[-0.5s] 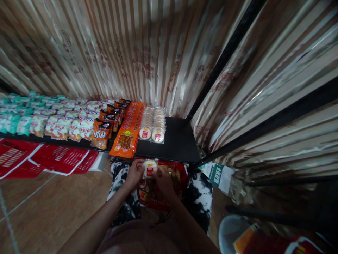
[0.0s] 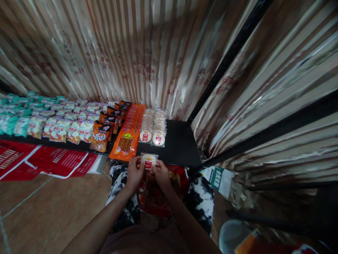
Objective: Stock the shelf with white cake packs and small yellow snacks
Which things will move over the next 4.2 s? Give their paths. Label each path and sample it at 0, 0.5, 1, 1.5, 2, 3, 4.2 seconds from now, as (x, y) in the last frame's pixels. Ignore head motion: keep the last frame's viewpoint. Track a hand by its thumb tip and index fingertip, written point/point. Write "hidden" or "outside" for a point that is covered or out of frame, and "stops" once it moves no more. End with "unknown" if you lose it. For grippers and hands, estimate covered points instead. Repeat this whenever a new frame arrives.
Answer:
round white cake pack with red label: (149, 161) (147, 150) (146, 140) (146, 139) stops
left hand: (142, 162)/(143, 158) (144, 159)/(143, 149) (146, 151)/(147, 146) (145, 149)/(147, 145) (145, 148)/(146, 144) (146, 147)/(147, 143) (148, 146)/(148, 143)
right hand: (152, 165)/(153, 162) (151, 153)/(152, 152) (150, 146)/(149, 144) (149, 146)/(149, 140) (148, 146)/(150, 139) (160, 147)/(157, 139) (159, 149)/(157, 139)

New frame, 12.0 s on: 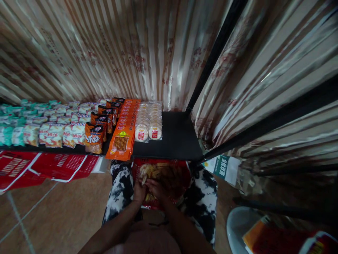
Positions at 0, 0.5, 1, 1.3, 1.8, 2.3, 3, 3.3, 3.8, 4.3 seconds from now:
round white cake pack with red label: hidden (148, 181) (150, 183) (152, 183) (153, 181) (151, 177) (151, 168) (152, 162) (154, 151) (157, 144)

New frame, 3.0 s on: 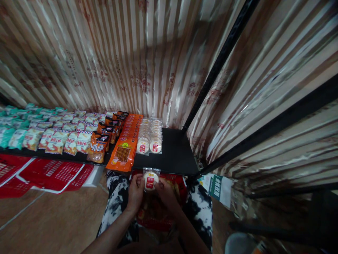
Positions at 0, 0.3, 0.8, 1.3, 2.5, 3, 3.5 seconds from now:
round white cake pack with red label: (151, 180) (152, 174) (155, 163) (157, 157) (156, 150) stops
left hand: (143, 178)/(143, 176) (144, 175)/(145, 173) (146, 170)/(148, 163) (150, 165)/(151, 157) (150, 159)/(151, 151) (150, 164)/(155, 155) (150, 165)/(155, 156)
right hand: (155, 181)/(153, 183) (158, 176)/(156, 176) (158, 164)/(157, 162) (160, 159)/(160, 155) (159, 155)/(161, 149) stops

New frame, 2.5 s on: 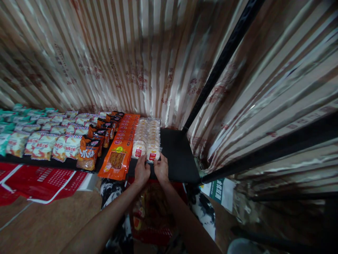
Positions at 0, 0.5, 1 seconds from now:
left hand: (146, 165)/(147, 156) (146, 171)/(151, 160) (146, 172)/(152, 162)

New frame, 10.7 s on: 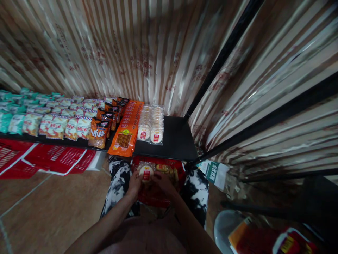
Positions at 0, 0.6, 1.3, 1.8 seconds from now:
round white cake pack with red label: (146, 173) (146, 164) (144, 146) (143, 140)
right hand: (151, 176)/(149, 174) (152, 168)/(149, 166) (149, 151)/(152, 148) (147, 148)/(148, 143)

